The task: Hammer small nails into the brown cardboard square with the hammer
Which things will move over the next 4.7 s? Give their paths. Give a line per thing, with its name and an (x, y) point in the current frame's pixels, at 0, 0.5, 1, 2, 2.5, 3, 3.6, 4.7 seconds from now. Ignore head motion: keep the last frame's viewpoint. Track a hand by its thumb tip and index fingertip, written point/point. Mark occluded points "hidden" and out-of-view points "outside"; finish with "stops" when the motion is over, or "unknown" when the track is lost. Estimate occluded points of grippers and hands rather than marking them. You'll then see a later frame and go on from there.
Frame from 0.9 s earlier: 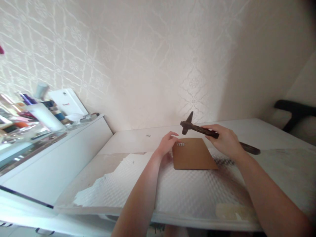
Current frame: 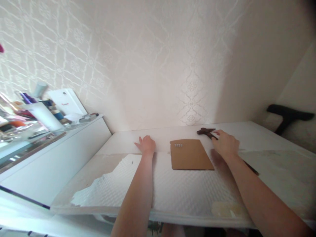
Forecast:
dark wooden-handled hammer: (226, 147) (225, 149) (225, 149) (225, 149) (225, 149) (225, 149) (226, 147) (220, 138)
small metal nail: hidden hidden (180, 136) (185, 143) (185, 144) stops
left hand: (149, 140)/(151, 138) (148, 140)/(148, 140) (180, 136)/(179, 136) (185, 143)/(186, 142) (184, 144)/(185, 144) (183, 145)/(184, 145) (183, 146)/(185, 145) (184, 147)/(185, 146)
right hand: (214, 138)/(213, 133) (192, 144)/(188, 139) (189, 142)/(186, 139) (189, 147)/(185, 144) (188, 148)/(185, 145) (197, 141)/(195, 139) (219, 140)/(216, 133) (207, 137)/(201, 131)

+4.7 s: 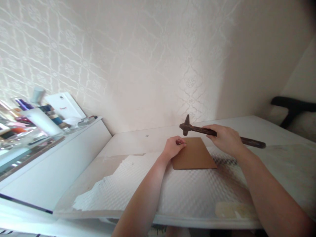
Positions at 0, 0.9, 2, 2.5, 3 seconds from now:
left hand: (186, 145)/(186, 144) (185, 145)/(183, 140) stops
right hand: (209, 134)/(202, 129) (207, 138)/(198, 134) stops

